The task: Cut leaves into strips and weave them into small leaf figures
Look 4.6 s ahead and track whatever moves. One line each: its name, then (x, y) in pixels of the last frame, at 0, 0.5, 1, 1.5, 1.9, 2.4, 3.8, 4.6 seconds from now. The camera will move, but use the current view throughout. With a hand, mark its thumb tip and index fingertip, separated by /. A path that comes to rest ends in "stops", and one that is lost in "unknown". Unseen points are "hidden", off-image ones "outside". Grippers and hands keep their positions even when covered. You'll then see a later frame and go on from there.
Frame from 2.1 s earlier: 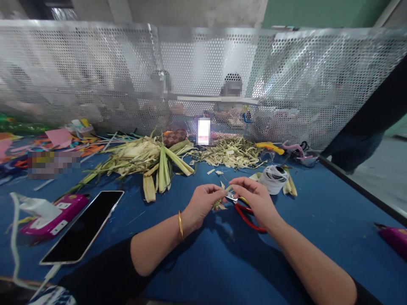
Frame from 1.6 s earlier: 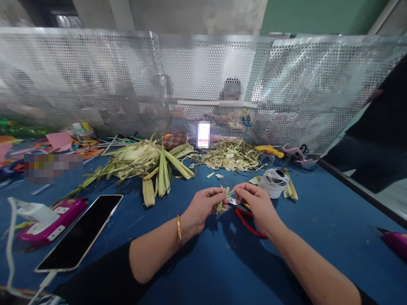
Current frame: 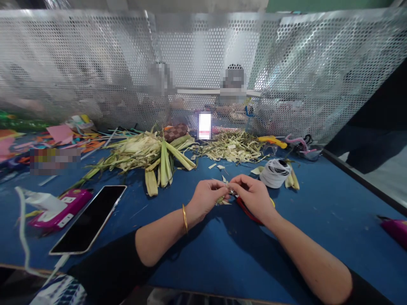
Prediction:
small woven leaf figure: (225, 195) (223, 185) (221, 182) (221, 182) (211, 202) hidden hidden hidden
scissors with red and yellow handles: (241, 202) (241, 202) (241, 202) (241, 202) (241, 202) (237, 196) (246, 196) (263, 199)
broad green corn husk leaf: (165, 165) (165, 165) (165, 165) (165, 165) (165, 165) (165, 165) hidden (220, 178)
left hand: (236, 188)/(231, 193) (228, 180)/(226, 186) (222, 173)/(223, 180) (228, 180)/(223, 184) (197, 157)/(200, 165) (208, 172)/(210, 172) unknown
right hand: (229, 184)/(230, 187) (242, 171)/(244, 177) (218, 188)/(220, 193) (220, 188)/(222, 192) (213, 195)/(220, 200) (234, 199)/(229, 190) (230, 186)/(231, 180) (216, 187)/(214, 186)

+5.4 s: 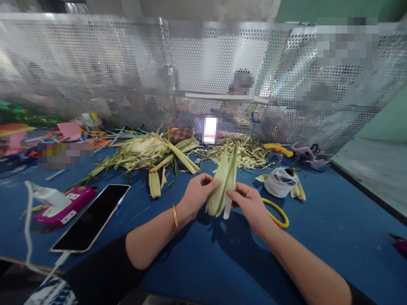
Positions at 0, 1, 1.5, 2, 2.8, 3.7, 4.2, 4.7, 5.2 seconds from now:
broad green corn husk leaf: (223, 184) (224, 194) (219, 196) (217, 196) (202, 188) (222, 175) (218, 209) (212, 214) (212, 214)
left hand: (222, 181)/(214, 187) (227, 187)/(221, 186) (226, 186)/(223, 189) (228, 190)/(224, 192) (210, 194)/(205, 197) (212, 174)/(214, 172) (223, 186)/(223, 181) (225, 181)/(222, 187) (221, 180)/(219, 187)
right hand: (226, 191)/(228, 197) (221, 196)/(224, 199) (231, 192)/(221, 181) (236, 190)/(225, 181) (257, 156)/(259, 162) (225, 184)/(227, 192) (222, 184)/(222, 182) (222, 184)/(226, 190) (222, 184)/(226, 190)

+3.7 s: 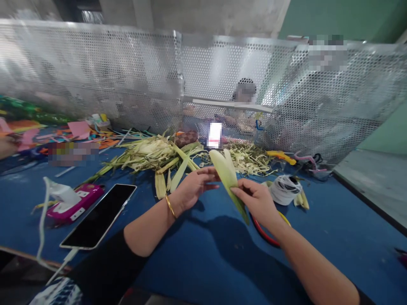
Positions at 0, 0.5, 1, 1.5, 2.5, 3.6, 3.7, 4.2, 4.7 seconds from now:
broad green corn husk leaf: (228, 180) (225, 212) (219, 217) (218, 218) (203, 193) (219, 218) (219, 216) (222, 215) (228, 218)
narrow corn husk strip: hidden hidden hidden hidden (337, 171) (240, 225) (240, 226) (241, 228) (241, 230)
left hand: (219, 178)/(221, 176) (230, 190)/(229, 186) (231, 185)/(228, 192) (227, 185)/(225, 192) (201, 172)/(199, 176) (233, 186)/(228, 191) (230, 183)/(227, 192) (227, 185)/(222, 186) (222, 182)/(218, 181)
right hand: (231, 189)/(233, 196) (229, 188)/(228, 186) (229, 188)/(232, 195) (228, 188)/(232, 195) (334, 162)/(339, 171) (222, 194)/(228, 201) (219, 195)/(229, 203) (226, 191)/(235, 202) (228, 193)/(236, 201)

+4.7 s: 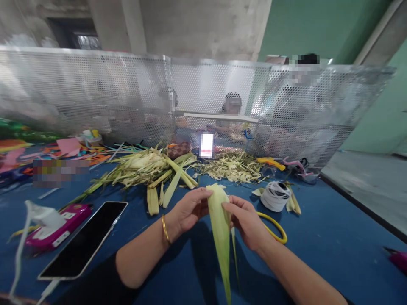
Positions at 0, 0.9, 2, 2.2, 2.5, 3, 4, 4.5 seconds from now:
broad green corn husk leaf: (221, 230) (216, 237) (212, 224) (203, 209) (201, 207) (200, 207) (199, 200) (201, 205)
narrow corn husk strip: (234, 242) (234, 247) (235, 254) (234, 239) (235, 238) hidden hidden hidden
left hand: (213, 194)/(210, 193) (216, 204)/(212, 200) (222, 203)/(219, 206) (211, 193)/(209, 195) (209, 191)/(208, 192) (210, 193)/(210, 193) (211, 193)/(210, 187) (215, 198)/(215, 192)
right hand: (219, 204)/(227, 213) (223, 204)/(225, 205) (214, 216)/(215, 215) (223, 217)/(232, 219) (236, 242)/(234, 247) (246, 193)/(245, 187) (260, 230)/(246, 209) (245, 231)/(236, 211)

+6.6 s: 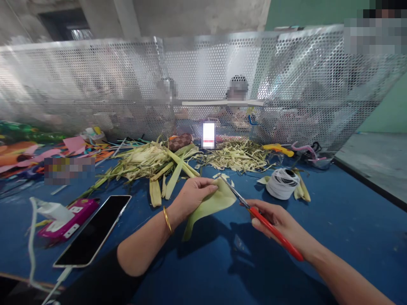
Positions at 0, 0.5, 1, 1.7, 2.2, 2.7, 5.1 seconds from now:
broad green corn husk leaf: (206, 204) (207, 204) (219, 204) (233, 218) (231, 221) (236, 225) (203, 183)
left hand: (219, 189)/(223, 188) (221, 188)/(222, 189) (226, 185)/(224, 179) (240, 182)/(237, 185) (237, 182)/(238, 190) (238, 184)/(239, 192) (206, 163)/(203, 168)
right hand: (245, 221)/(236, 207) (246, 213)/(245, 203) (252, 197)/(248, 190) (235, 183)/(239, 188) (236, 181)/(240, 185) (240, 183)/(242, 189) (351, 150)/(352, 155)

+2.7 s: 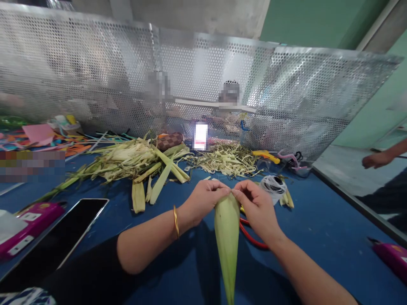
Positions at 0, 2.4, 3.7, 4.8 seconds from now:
broad green corn husk leaf: (228, 236) (193, 188) (226, 227) (224, 234)
long corn husk strip: hidden (335, 199) (246, 225) (246, 221)
left hand: (232, 192)/(231, 199) (198, 166)/(194, 171) (237, 192)/(231, 190) (231, 192)/(233, 200)
right hand: (233, 191)/(234, 197) (347, 167)/(348, 172) (233, 194)/(235, 195) (234, 192)/(237, 197)

